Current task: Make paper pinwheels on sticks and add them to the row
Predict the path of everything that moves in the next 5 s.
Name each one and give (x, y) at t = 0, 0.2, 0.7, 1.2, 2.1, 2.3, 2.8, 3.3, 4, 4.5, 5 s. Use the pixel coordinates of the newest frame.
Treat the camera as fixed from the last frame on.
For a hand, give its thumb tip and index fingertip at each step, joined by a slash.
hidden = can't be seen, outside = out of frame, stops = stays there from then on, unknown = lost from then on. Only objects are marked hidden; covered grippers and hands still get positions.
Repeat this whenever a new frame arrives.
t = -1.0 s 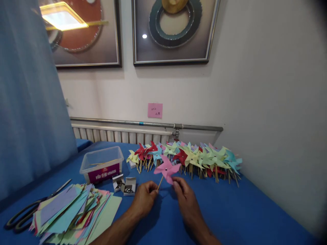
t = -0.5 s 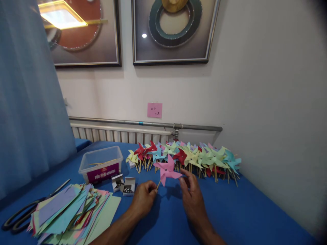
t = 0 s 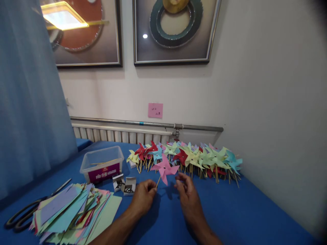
left hand: (154, 189)/(156, 191) (155, 192)/(157, 193) (154, 188)/(156, 191) (162, 193)/(163, 196) (161, 197)/(163, 202) (161, 197)/(163, 202) (162, 197)/(164, 203) (161, 194)/(161, 200) stops
right hand: (176, 179)/(175, 174) (181, 177)/(183, 167) (173, 182)/(173, 190) (163, 191)/(164, 199) (166, 189)/(165, 195) stops

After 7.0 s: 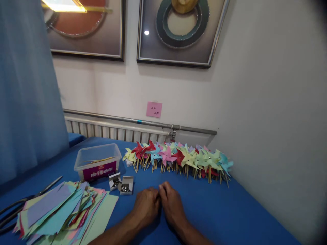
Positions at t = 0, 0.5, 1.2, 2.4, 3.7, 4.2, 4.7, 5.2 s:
purple paper square: (49, 203) (49, 203) (49, 203) (49, 203) hidden (132, 183) (169, 187) (167, 187)
left hand: (157, 197)/(159, 201) (153, 192)/(152, 195) (154, 195)/(153, 197) (52, 205)/(52, 204) unknown
right hand: (160, 184)/(160, 193) (161, 202)/(164, 217) (165, 203)/(162, 203) (164, 195)/(164, 202) (167, 196)/(166, 203) (164, 190)/(165, 197) (172, 182)/(165, 182) (170, 182)/(165, 179)

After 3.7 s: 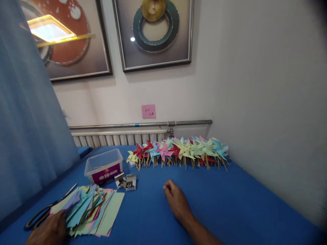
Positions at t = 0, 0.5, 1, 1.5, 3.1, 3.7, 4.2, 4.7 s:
purple paper square: hidden (127, 176) (162, 176) (160, 176) (164, 178) (163, 177) stops
right hand: (165, 185)/(165, 191) (163, 181)/(164, 187) (167, 172)/(163, 174) (165, 172)/(162, 172) (164, 175)/(162, 177) (162, 177)/(162, 177) (162, 178)/(161, 179) (162, 177)/(160, 179)

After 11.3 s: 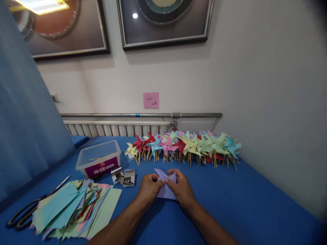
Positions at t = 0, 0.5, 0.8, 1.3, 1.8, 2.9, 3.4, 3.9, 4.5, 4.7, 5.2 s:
purple paper square: (166, 184) (160, 177) (160, 178) (162, 180) (162, 181) (163, 180) (163, 182) (156, 175) (161, 174) stops
left hand: (167, 180)/(160, 184) (158, 174)/(156, 174) (159, 175)/(157, 175) (163, 178)/(160, 179) (163, 179)/(160, 181) (166, 178)/(161, 181) (166, 180)/(163, 181) (158, 172)/(153, 175) (163, 174)/(156, 180) stops
right hand: (166, 178)/(167, 173) (167, 174)/(166, 164) (166, 177)/(163, 176) (164, 178)/(167, 182) (165, 180)/(167, 184) (164, 176)/(167, 167) (164, 179)/(165, 169) (160, 191)/(157, 186) (163, 180)/(166, 187) stops

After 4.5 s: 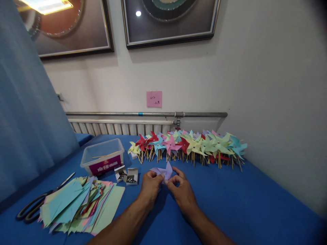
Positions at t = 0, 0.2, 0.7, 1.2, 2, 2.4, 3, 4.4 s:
right hand: (166, 179)/(169, 186) (166, 180)/(170, 187) (166, 181)/(168, 188) (166, 181)/(169, 188) (166, 179)/(170, 188) (166, 179)/(167, 187) (167, 181)/(171, 189) (169, 175)/(170, 173)

